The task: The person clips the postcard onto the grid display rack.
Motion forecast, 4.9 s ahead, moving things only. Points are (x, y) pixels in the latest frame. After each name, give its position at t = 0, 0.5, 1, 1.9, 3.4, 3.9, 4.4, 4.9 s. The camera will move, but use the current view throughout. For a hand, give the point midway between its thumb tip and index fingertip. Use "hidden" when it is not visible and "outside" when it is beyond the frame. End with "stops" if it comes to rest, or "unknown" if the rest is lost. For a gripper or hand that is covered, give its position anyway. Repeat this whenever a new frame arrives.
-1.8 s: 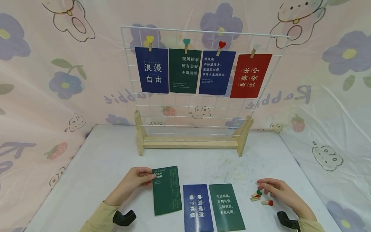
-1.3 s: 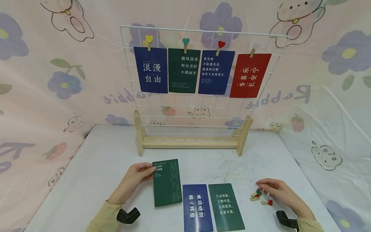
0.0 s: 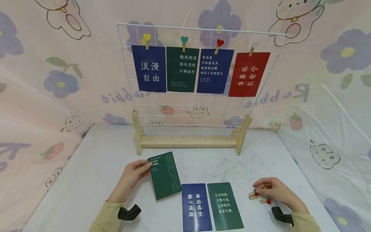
dark green postcard with faint large characters: (165, 175) (165, 176) (163, 177) (164, 175) (164, 166) (163, 161) (162, 155) (164, 151)
wooden clip with dark green heart: (253, 192) (253, 192) (251, 186) (245, 175) (224, 159) (215, 152) (205, 149) (194, 147)
left hand: (152, 164) (152, 166) (150, 166) (151, 165) (153, 154) (151, 149) (151, 143) (154, 139)
right hand: (257, 190) (258, 191) (256, 186) (246, 171) (225, 157) (217, 149) (207, 146) (197, 145)

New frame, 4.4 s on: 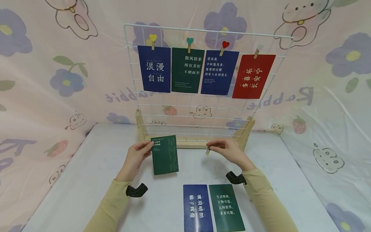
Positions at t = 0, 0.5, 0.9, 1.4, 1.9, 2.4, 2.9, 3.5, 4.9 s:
dark green postcard with faint large characters: (165, 155) (167, 151) (168, 146) (170, 140) (169, 134) (170, 127) (171, 123) stops
wooden clip with dark green heart: (208, 150) (197, 148) (191, 142) (188, 132) (185, 123) (182, 116) (179, 109) (178, 105) (170, 103)
left hand: (154, 143) (157, 139) (158, 134) (159, 128) (159, 122) (160, 115) (160, 111) (160, 109) (160, 107)
right hand: (210, 147) (199, 145) (193, 140) (190, 129) (187, 121) (186, 112) (183, 104) (182, 101) (173, 100)

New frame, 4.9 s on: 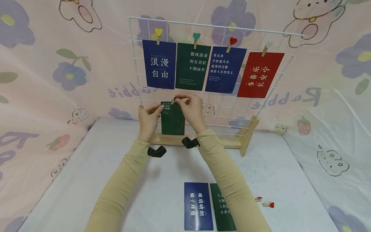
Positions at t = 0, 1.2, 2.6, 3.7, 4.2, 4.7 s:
left hand: (163, 104) (164, 104) (160, 105) (163, 117) (172, 134) (179, 155)
right hand: (177, 97) (175, 98) (179, 100) (188, 114) (198, 126) (216, 138)

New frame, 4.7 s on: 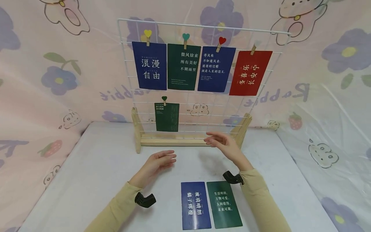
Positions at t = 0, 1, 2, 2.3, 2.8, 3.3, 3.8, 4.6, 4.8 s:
left hand: (174, 155) (178, 168) (179, 174) (180, 177) (183, 182) (184, 185) stops
right hand: (210, 137) (241, 156) (258, 172) (264, 176) (264, 180) (261, 181) stops

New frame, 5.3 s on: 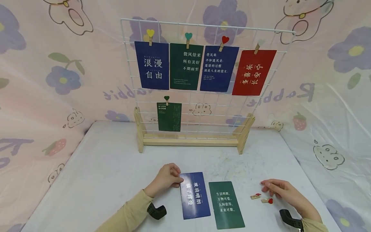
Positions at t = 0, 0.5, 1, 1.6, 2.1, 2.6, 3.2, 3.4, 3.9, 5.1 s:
blue postcard with sideways white text: (195, 195) (195, 191) (195, 191) (195, 190) (195, 190) (194, 190) (194, 190) (193, 188) (191, 183) (189, 170)
wooden clip with red heart: (256, 196) (256, 196) (255, 196) (254, 196) (252, 195) (251, 193) (247, 183) (246, 181) (244, 175) (229, 170)
left hand: (183, 179) (184, 176) (185, 176) (184, 176) (183, 175) (183, 176) (183, 175) (182, 173) (182, 168) (181, 157)
right hand: (266, 185) (263, 189) (260, 192) (258, 192) (257, 194) (256, 193) (252, 183) (251, 181) (248, 174) (231, 169)

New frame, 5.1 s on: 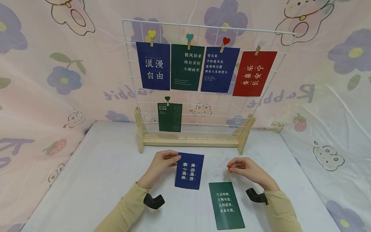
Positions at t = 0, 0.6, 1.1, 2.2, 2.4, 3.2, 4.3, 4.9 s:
blue postcard with sideways white text: (190, 171) (190, 162) (190, 157) (193, 145) (193, 143) (195, 138) (196, 128) (196, 123)
wooden clip with red heart: (229, 170) (221, 164) (217, 159) (211, 143) (210, 140) (210, 137) (210, 122) (209, 113)
left hand: (181, 157) (181, 150) (181, 146) (183, 135) (184, 132) (185, 126) (187, 116) (188, 111)
right hand: (231, 170) (222, 162) (219, 157) (214, 141) (214, 139) (215, 137) (214, 121) (214, 112)

